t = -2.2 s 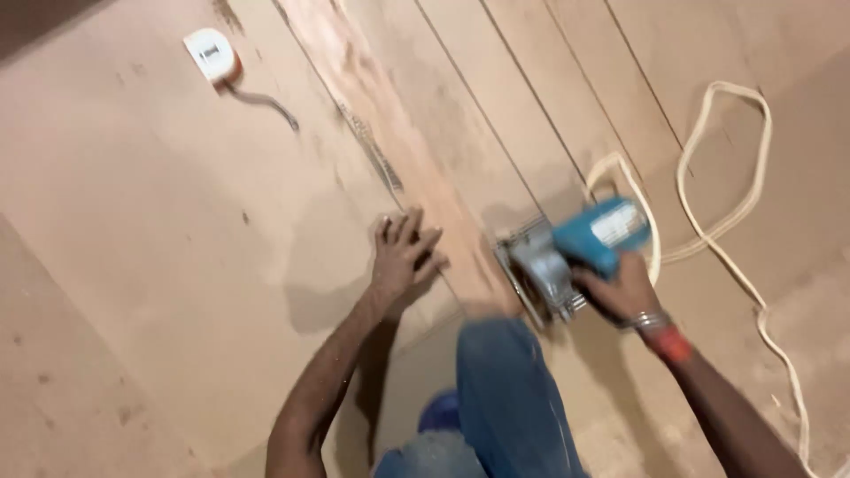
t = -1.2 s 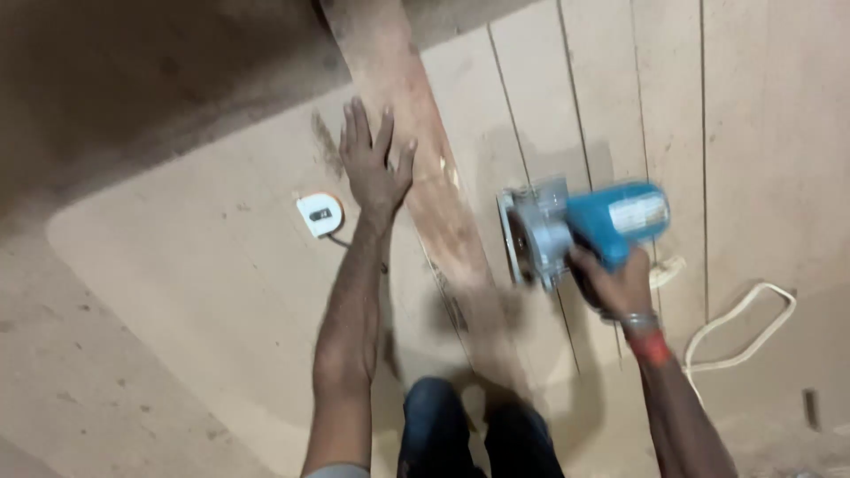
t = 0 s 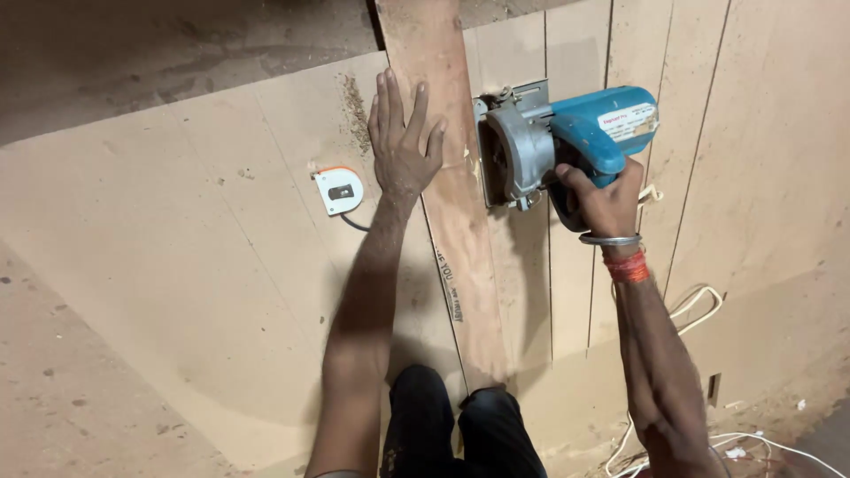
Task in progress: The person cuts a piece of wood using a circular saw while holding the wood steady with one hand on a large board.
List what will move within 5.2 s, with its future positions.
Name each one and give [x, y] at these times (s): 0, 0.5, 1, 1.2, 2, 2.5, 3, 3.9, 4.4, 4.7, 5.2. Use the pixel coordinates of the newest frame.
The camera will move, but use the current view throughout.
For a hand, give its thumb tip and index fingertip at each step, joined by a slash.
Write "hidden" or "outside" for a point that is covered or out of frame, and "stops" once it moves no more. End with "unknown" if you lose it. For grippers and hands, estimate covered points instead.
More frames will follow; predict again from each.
blue circular saw: [560, 143] [570, 132] [599, 284] [594, 342] [575, 397] [583, 378] [596, 272] outside [637, 340] [614, 380] [600, 360]
long wooden plank: [452, 186] [452, 186] [452, 186] [452, 186] [452, 186] [452, 186] [452, 186] [452, 186] [452, 186] [452, 186] [422, 257]
left hand: [439, 121]/[424, 81] [440, 135]/[423, 94] [449, 134]/[415, 91] [449, 172]/[449, 144] [453, 181]/[451, 152] [466, 190]/[459, 156] [457, 197]/[454, 166] [455, 194]/[450, 167] [463, 187]/[456, 161] [464, 188]/[451, 160] [478, 314]/[445, 297]
right hand: [564, 167]/[573, 154] [560, 169]/[568, 144] [585, 320]/[590, 298] [583, 381]/[587, 372] [567, 440]/[573, 418] [571, 417]/[581, 400] [573, 314]/[583, 303] [574, 7]/outside [620, 361]/[627, 335] [604, 382]/[602, 363] [599, 349]/[615, 340]

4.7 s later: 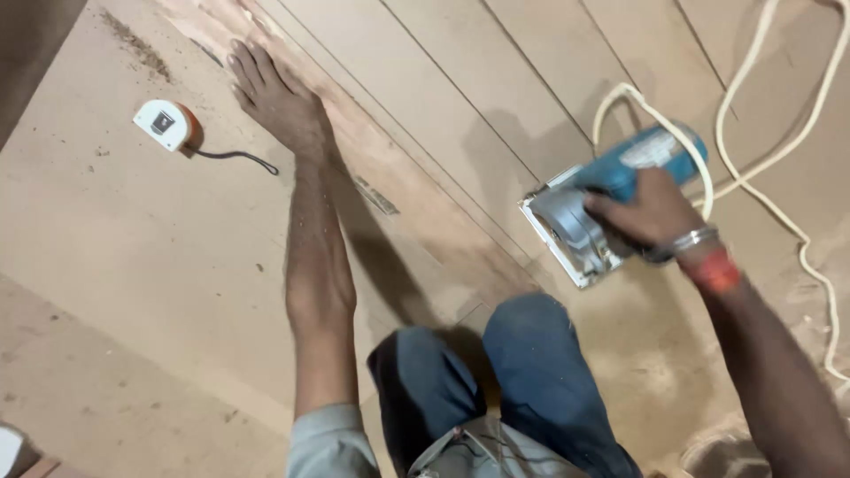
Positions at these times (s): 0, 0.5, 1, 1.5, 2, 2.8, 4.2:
blue circular saw: [611, 199] [605, 191] [605, 217] [606, 209] [605, 206] [553, 289] [548, 316]
long wooden plank: [359, 139] [350, 162] [317, 160] [329, 166] [356, 165] stops
left hand: [286, 65]/[253, 43] [400, 199]/[334, 188] [340, 174]/[270, 169] [352, 180]/[282, 174] [431, 315]/[400, 273] [455, 343]/[440, 309] [422, 310]/[421, 285]
right hand: [592, 206]/[591, 187] [584, 174]/[609, 154] [601, 199]/[622, 190] [589, 184]/[615, 188] [593, 174]/[610, 190] [562, 300]/[568, 274] [551, 346]/[555, 318]

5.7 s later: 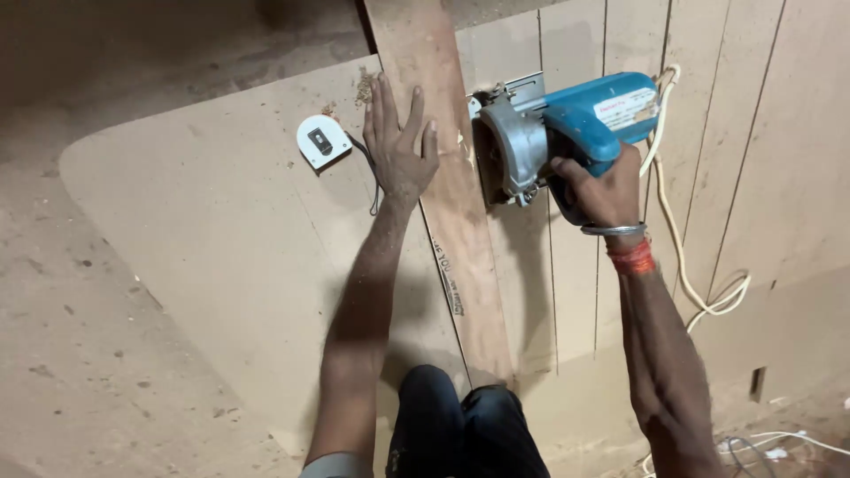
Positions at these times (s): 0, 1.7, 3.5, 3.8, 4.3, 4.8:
blue circular saw: [560, 138] [580, 279] [571, 401] [570, 399] [570, 395] [575, 348]
left hand: [431, 125]/[421, 87] [413, 126]/[399, 110] unknown
right hand: [559, 166]/[563, 142] [567, 311]/[570, 293] [563, 429]/[569, 418] [561, 426]/[567, 415] [561, 424]/[568, 413] [558, 377]/[565, 364]

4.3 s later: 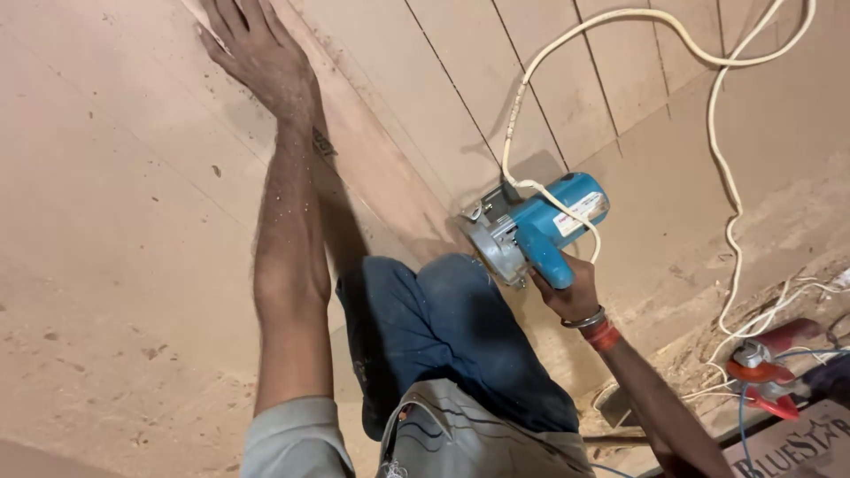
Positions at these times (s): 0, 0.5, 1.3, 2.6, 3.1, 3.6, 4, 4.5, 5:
blue circular saw: [531, 230] [490, 147] outside [497, 118] [515, 192] [517, 186] stops
long wooden plank: [345, 119] [345, 119] [345, 119] [345, 119] [345, 119] [345, 119] [323, 169] [273, 198] [292, 193]
white and orange tape measure: outside outside outside outside outside [10, 240] stops
left hand: [263, 7]/outside [268, 19]/outside outside outside [87, 36]/outside [250, 139]/[172, 117] [359, 138]/[282, 115] [308, 165]/[232, 146] [308, 145]/[233, 130]
right hand: [529, 271]/[534, 253] [475, 192]/[484, 174] outside [478, 135]/[485, 127] [512, 188]/[511, 166] [508, 173]/[524, 176] [517, 174]/[528, 169] [509, 170]/[524, 169] [505, 157]/[521, 167]

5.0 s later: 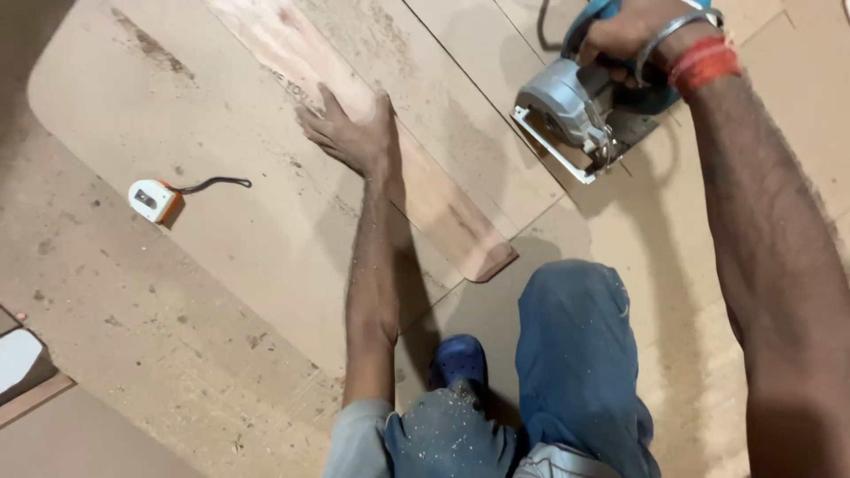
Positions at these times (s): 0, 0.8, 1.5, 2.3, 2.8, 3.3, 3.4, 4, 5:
blue circular saw: [604, 85] [599, 101] [571, 219] [574, 214] [513, 126] outside outside outside outside
long wooden plank: [365, 119] [325, 69] stops
left hand: [382, 92]/[319, 84] [459, 281]/[441, 231] [464, 270]/[445, 224] [452, 268]/[444, 227] outside outside outside outside outside
right hand: [584, 56]/[605, 63] [611, 88]/[619, 88] [589, 237]/[588, 227] [593, 240]/[594, 199] [527, 150]/[531, 137] outside outside outside outside

